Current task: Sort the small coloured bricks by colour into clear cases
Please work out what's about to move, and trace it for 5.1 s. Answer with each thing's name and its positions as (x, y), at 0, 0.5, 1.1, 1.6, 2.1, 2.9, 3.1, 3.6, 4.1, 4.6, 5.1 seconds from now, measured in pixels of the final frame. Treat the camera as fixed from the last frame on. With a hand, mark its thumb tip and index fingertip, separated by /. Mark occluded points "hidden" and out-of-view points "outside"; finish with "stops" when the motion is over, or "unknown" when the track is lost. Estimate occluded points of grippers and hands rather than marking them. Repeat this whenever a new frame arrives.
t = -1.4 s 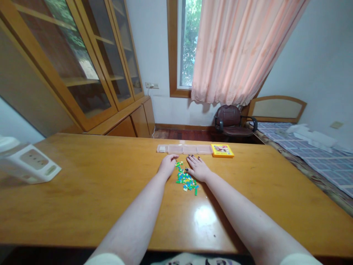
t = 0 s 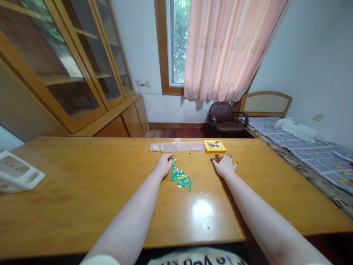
pile of mixed blue, green, yellow and white bricks: (180, 177) (180, 177) (180, 177) (180, 177) (180, 177) (180, 177) (182, 175) (185, 172) (190, 170) stops
left hand: (170, 160)/(174, 155) (169, 160)/(173, 155) (169, 160)/(173, 155) (168, 159)/(170, 155) (170, 161)/(172, 156) (179, 166)/(180, 158) (181, 168)/(182, 159) (187, 183)/(186, 162) (192, 173)/(191, 159) (192, 170)/(192, 158) (183, 160)/(186, 154)
right hand: (214, 159)/(227, 154) (214, 157)/(229, 152) (222, 164)/(221, 166) (193, 165)/(194, 155) (202, 163)/(204, 159) (179, 189)/(182, 164) (178, 180)/(183, 161) (196, 160)/(192, 155) (186, 167)/(187, 157) (187, 163)/(185, 156) (199, 153)/(191, 152)

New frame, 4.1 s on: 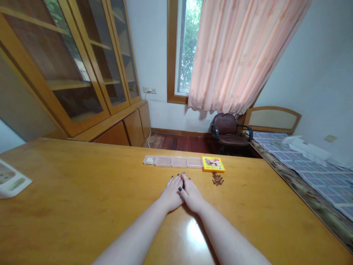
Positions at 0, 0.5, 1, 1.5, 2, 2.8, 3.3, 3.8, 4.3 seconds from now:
left hand: (185, 194)/(186, 178) (186, 191)/(187, 177) (177, 178)/(181, 171) (170, 177)/(175, 175) (173, 179)/(177, 179) (173, 181)/(178, 181) (173, 181)/(177, 180) (174, 182)/(179, 178) (175, 182)/(180, 177)
right hand: (178, 188)/(181, 175) (180, 183)/(180, 174) (195, 172)/(187, 170) (191, 180)/(187, 176) (182, 186)/(181, 177) (187, 180)/(186, 175) (186, 183)/(182, 177) (189, 181)/(187, 177) (187, 182)/(186, 175)

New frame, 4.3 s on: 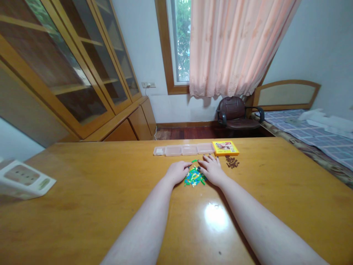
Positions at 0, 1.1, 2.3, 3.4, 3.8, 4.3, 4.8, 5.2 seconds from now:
left hand: (188, 169)/(193, 164) (187, 167)/(191, 166) (187, 168)/(191, 170) (187, 171)/(192, 172) (189, 172)/(195, 168) (183, 166)/(187, 167) (186, 169)/(187, 173) (187, 168)/(191, 169)
right hand: (199, 168)/(198, 162) (201, 170)/(195, 169) (202, 166)/(200, 169) (201, 165)/(197, 167) (201, 165)/(197, 167) (199, 166)/(196, 167) (199, 167)/(195, 168) (198, 169)/(195, 170)

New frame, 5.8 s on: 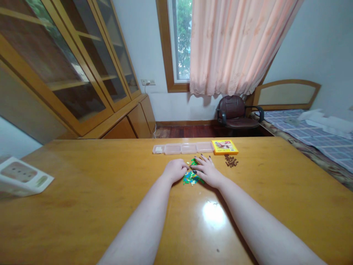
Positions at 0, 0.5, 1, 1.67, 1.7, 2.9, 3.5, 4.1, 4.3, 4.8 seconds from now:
right hand: (194, 172)/(191, 167) (198, 166)/(195, 167) (199, 164)/(196, 169) (198, 164)/(195, 168) (198, 164)/(195, 168) (195, 171)/(191, 169) (196, 169)/(193, 171) (196, 169)/(193, 171) (196, 171)/(192, 173) (195, 171)/(193, 174)

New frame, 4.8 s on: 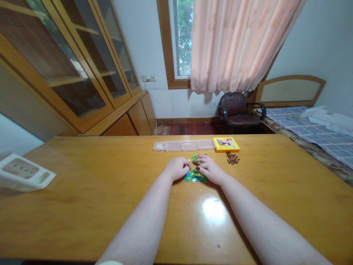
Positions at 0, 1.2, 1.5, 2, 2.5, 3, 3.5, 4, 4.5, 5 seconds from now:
left hand: (188, 168)/(191, 170) (188, 166)/(190, 167) (186, 162)/(188, 163) (186, 160)/(184, 168) (187, 162)/(187, 167) (187, 162)/(188, 163) (187, 159)/(185, 166) (188, 161)/(186, 168) (191, 166)/(189, 173) (192, 168)/(188, 175)
right hand: (197, 168)/(194, 172) (198, 166)/(195, 166) (197, 168)/(193, 167) (198, 165)/(195, 164) (195, 171)/(190, 167) (198, 165)/(195, 161) (204, 158)/(200, 160) (199, 163)/(197, 168) (197, 169)/(194, 175) (199, 163)/(195, 166)

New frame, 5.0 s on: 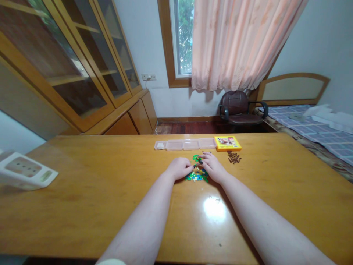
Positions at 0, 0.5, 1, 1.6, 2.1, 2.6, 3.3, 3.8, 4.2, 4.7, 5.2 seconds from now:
right hand: (200, 162)/(196, 165) (197, 169)/(193, 173) (196, 169)/(193, 171) (197, 170)/(195, 175) (199, 164)/(195, 167) (197, 168)/(194, 169) (195, 174)/(191, 175) (199, 166)/(196, 172) (197, 172)/(195, 177) (199, 166)/(197, 172) (198, 166)/(196, 171)

